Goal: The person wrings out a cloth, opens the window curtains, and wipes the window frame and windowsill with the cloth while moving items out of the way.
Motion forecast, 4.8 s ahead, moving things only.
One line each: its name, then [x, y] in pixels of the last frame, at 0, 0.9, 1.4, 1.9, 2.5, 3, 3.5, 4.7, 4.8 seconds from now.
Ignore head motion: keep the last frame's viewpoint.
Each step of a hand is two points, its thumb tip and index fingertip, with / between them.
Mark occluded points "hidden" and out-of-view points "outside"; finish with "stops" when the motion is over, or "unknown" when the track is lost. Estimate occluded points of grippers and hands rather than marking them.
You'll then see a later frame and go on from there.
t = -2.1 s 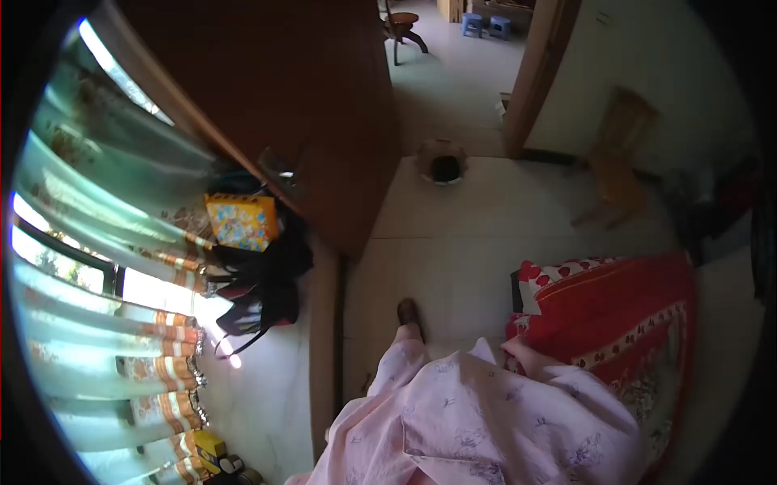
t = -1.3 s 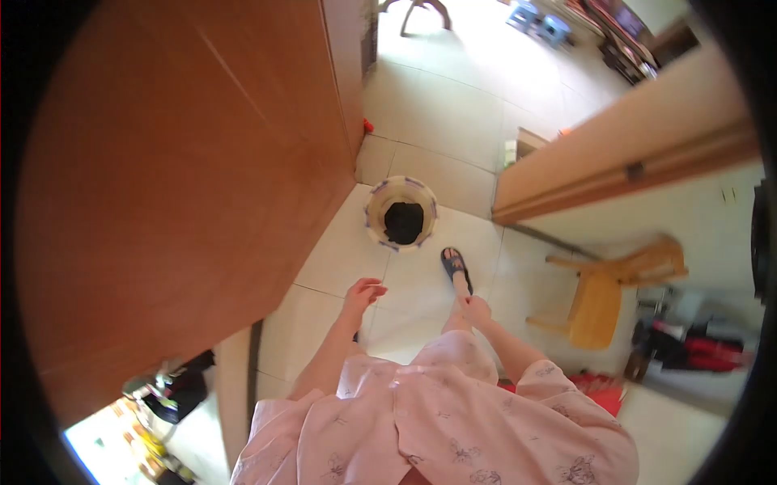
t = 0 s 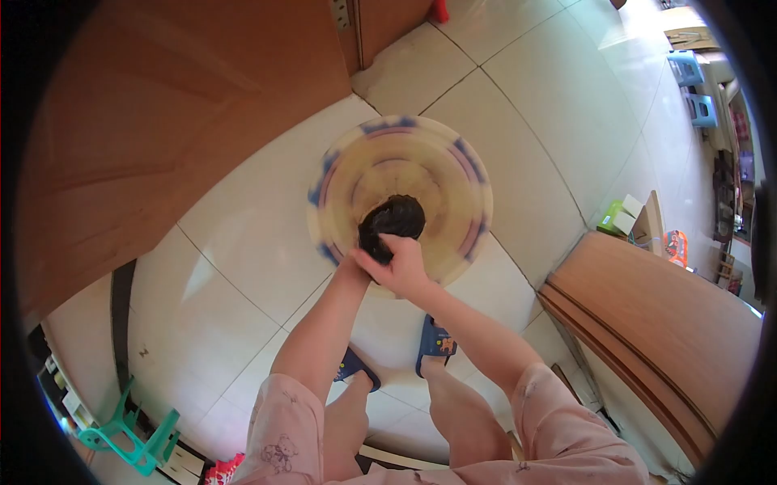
black cloth: [391, 226] [387, 235] [385, 234] [385, 214] [396, 241] [416, 258] [435, 264] [435, 251] [433, 251]
left hand: [377, 204]/[398, 203] [363, 189]/[388, 198] [377, 207]/[391, 211] [395, 245]/[381, 196] [397, 239]/[380, 197] [379, 227]/[399, 213] [403, 229]/[405, 211] [453, 217]/[426, 200] [445, 218]/[422, 203]
right hand: [359, 250]/[382, 258] [381, 213]/[378, 217] [391, 212]/[393, 216] [418, 228]/[413, 194] [414, 285]/[410, 253] [468, 220]/[432, 221] [442, 261]/[414, 259] [403, 284]/[416, 266] [403, 283]/[423, 263]

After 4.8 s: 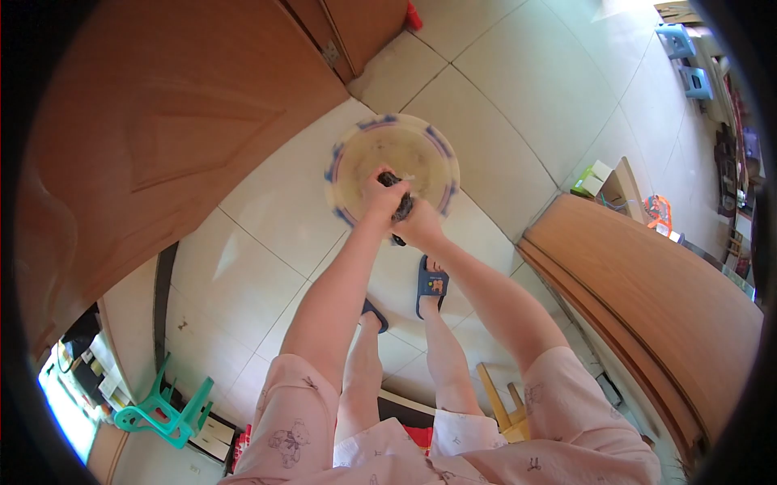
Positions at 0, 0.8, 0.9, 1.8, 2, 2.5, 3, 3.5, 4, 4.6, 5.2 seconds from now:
black cloth: [401, 205] [425, 275] [424, 269] [405, 211] [424, 239] [449, 274] [421, 212] [401, 176] [515, 244] outside hidden
left hand: [410, 185]/[395, 175] [327, 228]/[388, 198] [383, 218]/[403, 210] [397, 164]/[390, 178] [414, 149]/[435, 169] [490, 172]/[463, 217] [421, 155]/[417, 175] [401, 161]/[405, 179] [435, 255]/[409, 224] outside outside
right hand: [383, 226]/[398, 214] [469, 270]/[388, 282] [456, 274]/[394, 275] [395, 229]/[418, 194] [425, 266]/[416, 244] [432, 310]/[416, 297] [391, 231]/[405, 229] [403, 230]/[424, 214] [485, 263]/[493, 254] outside unknown

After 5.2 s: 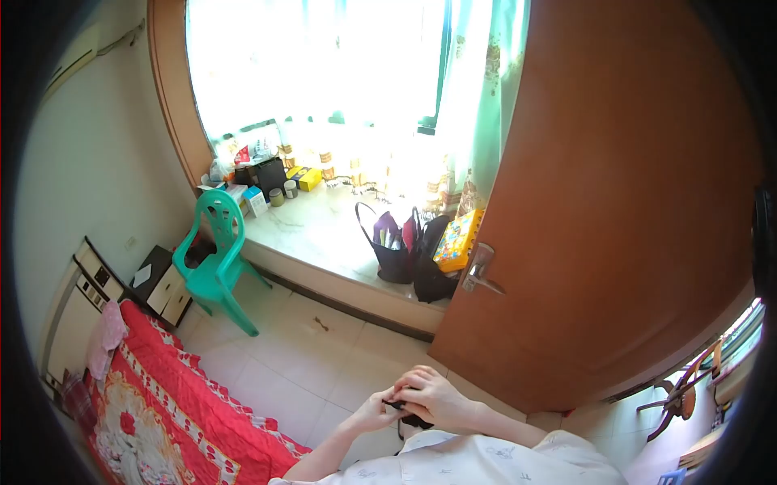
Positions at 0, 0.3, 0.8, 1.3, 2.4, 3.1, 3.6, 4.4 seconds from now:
black cloth: [410, 415] [341, 315] [252, 277] [259, 226] [324, 176] [329, 164] [346, 176] [376, 214]
green floral curtain with orange fringe: [310, 85] [310, 85] [310, 85] [310, 85] [310, 85] [310, 85] [310, 85] [315, 54]
left hand: [406, 415]/[407, 388] [325, 338]/[319, 317] [234, 250]/[234, 242] [227, 226]/[226, 215] [291, 185]/[294, 179] [317, 165]/[323, 165] [355, 160]/[357, 161] [336, 58]/[336, 58]
right hand: [409, 397]/[405, 390] [402, 271]/[395, 280] [280, 298]/[279, 304] [305, 214]/[303, 213] [351, 160]/[354, 157] [348, 154]/[353, 147] [349, 179]/[352, 181] [375, 209]/[380, 212]

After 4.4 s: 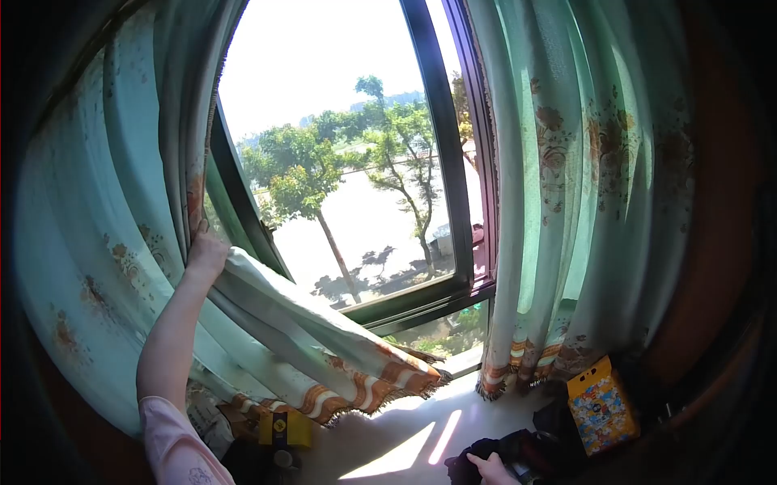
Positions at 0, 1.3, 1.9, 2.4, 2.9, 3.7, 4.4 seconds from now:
black cloth: [474, 461] [438, 446] [414, 444] [418, 469] [409, 480] [412, 473] [420, 390]
green floral curtain with orange fringe: [176, 261] [136, 327] [248, 416] stops
left hand: [220, 249]/[219, 247] [179, 352]/[190, 326] [397, 464]/[377, 412] [382, 471]/[383, 466] [343, 480]/[340, 478] [383, 467]/[378, 461] [367, 458]/[355, 449]
right hand: [468, 457]/[472, 452] [465, 416]/[444, 419] [414, 456]/[405, 440] [453, 447]/[456, 444] [457, 435]/[449, 442] [422, 458]/[412, 456] [433, 378]/[427, 373]

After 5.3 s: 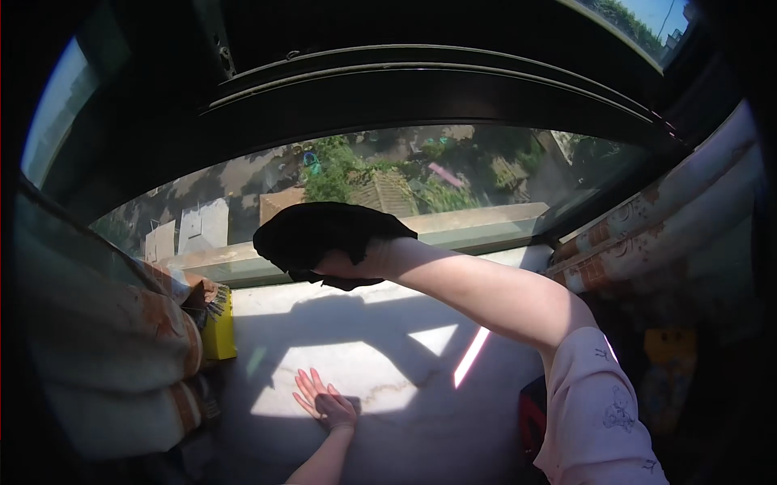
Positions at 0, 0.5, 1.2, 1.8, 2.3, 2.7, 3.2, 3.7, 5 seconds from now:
black cloth: [325, 238] [409, 186] [570, 183] [585, 177] [489, 258] [609, 187] [546, 235] [450, 251] [254, 273]
right hand: [326, 260]/[321, 237] [361, 213]/[367, 184] [522, 188]/[520, 168] [552, 206]/[552, 184] [451, 248]/[451, 245] [563, 189]/[566, 178] [531, 226]/[521, 224] [404, 252]/[393, 239] [239, 283]/[235, 268]

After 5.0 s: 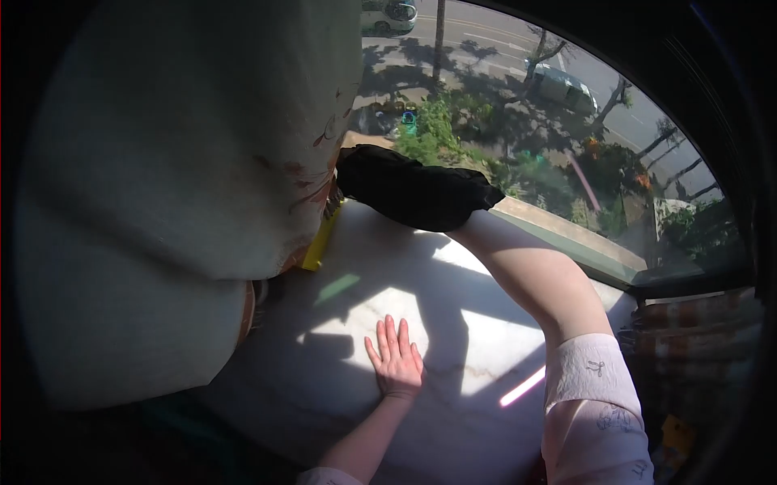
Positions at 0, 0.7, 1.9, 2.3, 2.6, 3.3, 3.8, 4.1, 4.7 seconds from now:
black cloth: [413, 190] [444, 174] [297, 105] [289, 147] [202, 100] [273, 159] [380, 206] [316, 202] [258, 162]
green floral curtain with orange fringe: [194, 200] [194, 200] [100, 169] [90, 203] [92, 211] [96, 191] [80, 166] [89, 163] [106, 167]
yellow box with blue stripe: [318, 245] [318, 245] [318, 245] [318, 245] [318, 245] [318, 245] [285, 221] [246, 221] [247, 242]
small jar with white lid: hidden hidden hidden [192, 268] [192, 268] [192, 268] [192, 268] [192, 268] [202, 326]
small dark jar with gray lid: hidden hidden hidden [175, 305] [175, 305] [175, 305] [175, 305] [175, 305] [186, 355]
left hand: [414, 347]/[401, 321] [414, 347]/[400, 322] [154, 152]/[158, 92] [89, 227]/[71, 222] [87, 221]/[72, 215] [83, 213]/[69, 195] [77, 183]/[78, 134] [89, 184]/[89, 145] [93, 183]/[95, 146]
right hand: [393, 193]/[386, 176] [430, 197]/[426, 188] [327, 129]/[315, 106] [299, 137]/[292, 123] [191, 97]/[183, 78] [292, 184]/[285, 177] [387, 221]/[388, 212] [300, 220]/[304, 214] [240, 172]/[241, 165]

